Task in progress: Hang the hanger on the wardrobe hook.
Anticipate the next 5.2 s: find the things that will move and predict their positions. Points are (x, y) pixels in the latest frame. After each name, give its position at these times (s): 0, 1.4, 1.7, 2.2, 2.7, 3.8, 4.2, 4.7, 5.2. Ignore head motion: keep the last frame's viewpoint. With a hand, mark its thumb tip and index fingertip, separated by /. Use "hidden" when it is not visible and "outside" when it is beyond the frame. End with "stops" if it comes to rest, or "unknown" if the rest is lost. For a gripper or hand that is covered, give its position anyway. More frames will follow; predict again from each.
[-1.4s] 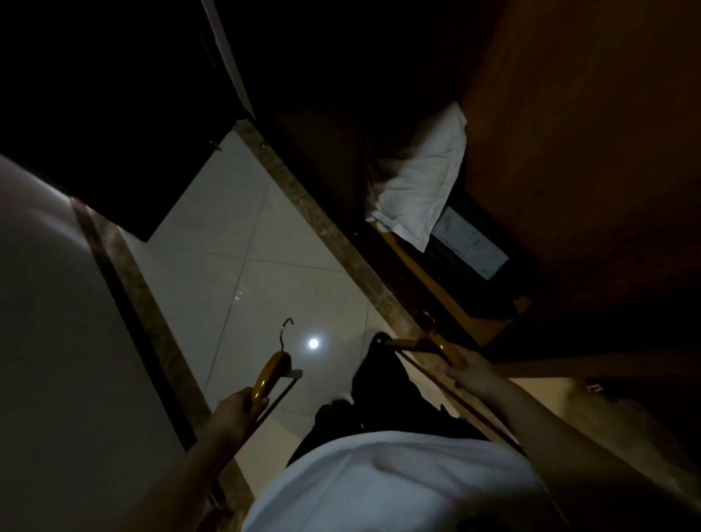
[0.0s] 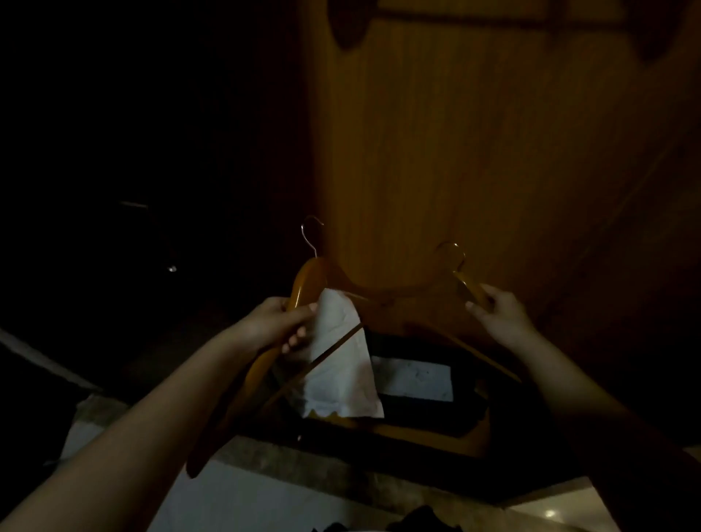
slim wooden hanger: (458, 286) outside outside outside outside outside outside hidden hidden
slim wooden hanger: (313, 279) outside outside outside outside outside outside outside outside
left hand: (317, 304)/(310, 326) outside outside outside outside outside outside outside outside
right hand: (468, 304)/(466, 288) outside outside outside outside outside outside outside outside

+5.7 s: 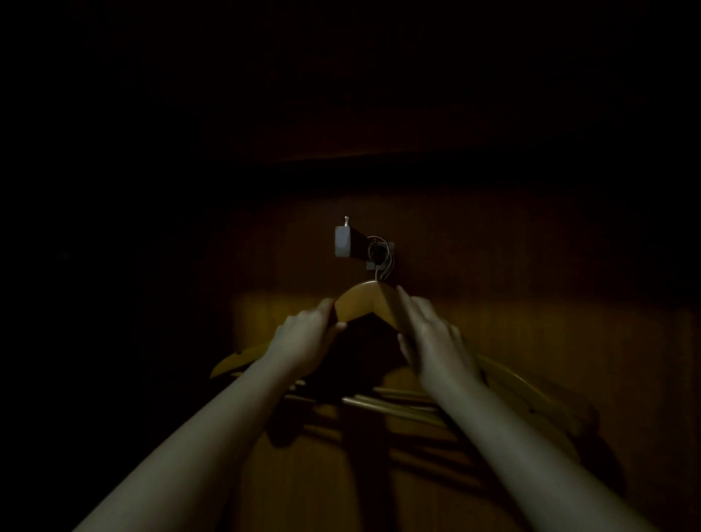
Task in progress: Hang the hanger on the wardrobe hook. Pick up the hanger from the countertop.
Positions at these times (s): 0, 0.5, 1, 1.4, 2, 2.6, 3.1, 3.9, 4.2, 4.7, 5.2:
slim wooden hanger: (370, 299) (367, 293) (371, 305) (373, 304) (358, 329) hidden hidden hidden hidden hidden hidden
left hand: (344, 319)/(338, 299) (343, 311)/(336, 297) (341, 324)/(333, 306) (342, 339)/(322, 301) outside unknown
right hand: (399, 330)/(395, 277) (406, 330)/(395, 266) (399, 337)/(398, 288) (403, 347)/(405, 294) outside/(374, 528) unknown

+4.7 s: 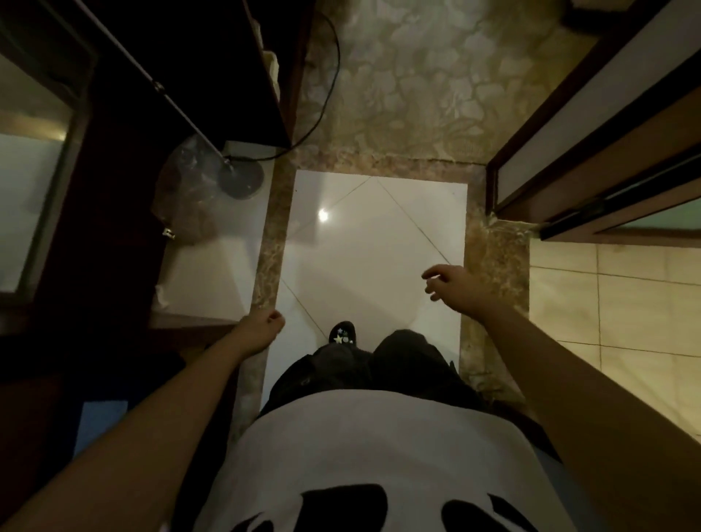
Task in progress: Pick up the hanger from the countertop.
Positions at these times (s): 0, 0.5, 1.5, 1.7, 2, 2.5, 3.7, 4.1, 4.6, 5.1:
left hand: (284, 318)/(285, 325) (362, 134)/(363, 144) (353, 6)/(353, 11) outside outside outside outside outside outside outside
right hand: (430, 279)/(422, 278) (498, 243)/(489, 249) (492, 22)/(484, 35) outside/(490, 4) outside outside outside outside outside outside

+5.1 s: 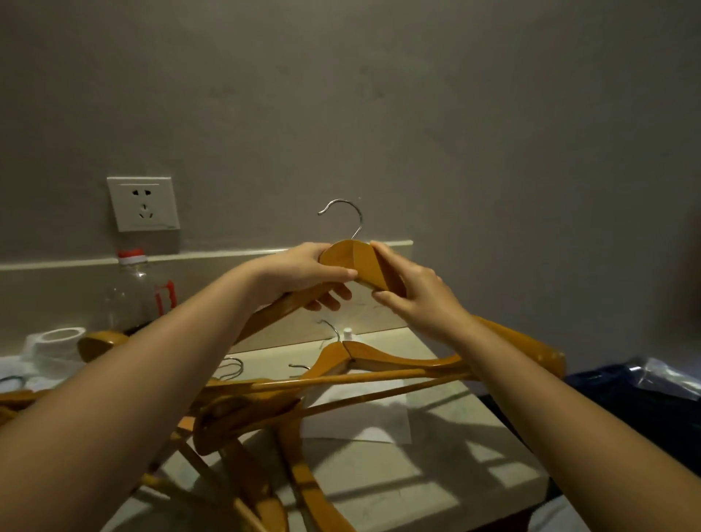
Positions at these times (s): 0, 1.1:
wide-shouldered wooden hanger: (354, 262) (233, 251)
left hand: (361, 271)/(356, 262) (245, 251)/(240, 248)
right hand: (369, 292)/(374, 233) (347, 365)/(345, 347)

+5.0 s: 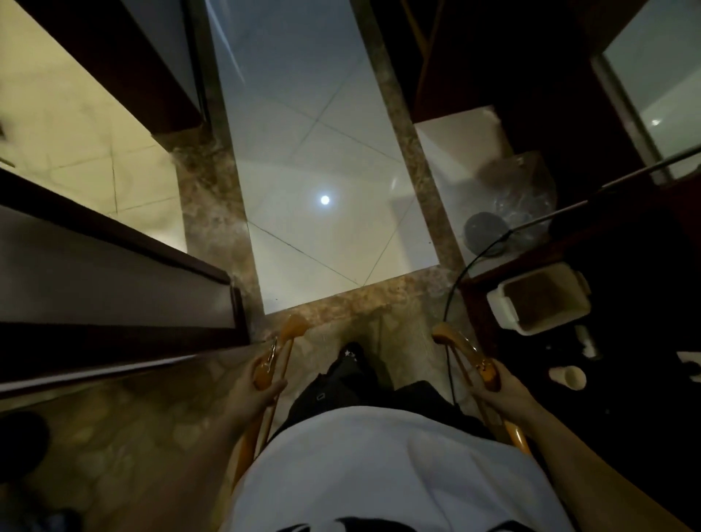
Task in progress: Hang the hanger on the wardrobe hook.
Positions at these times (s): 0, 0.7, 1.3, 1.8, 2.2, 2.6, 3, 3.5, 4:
wide-shouldered wooden hanger: (265, 371) (266, 231) (245, 148) outside outside outside outside outside outside
wide-shouldered wooden hanger: (486, 373) (463, 214) (401, 30) (388, 52) outside outside outside outside outside
left hand: (286, 380)/(272, 357) (286, 239)/(269, 226) (261, 151)/(246, 148) outside outside outside outside outside outside
right hand: (470, 392)/(482, 364) (453, 226)/(456, 218) (389, 44)/(394, 31) (373, 61)/(383, 63) outside outside outside outside outside

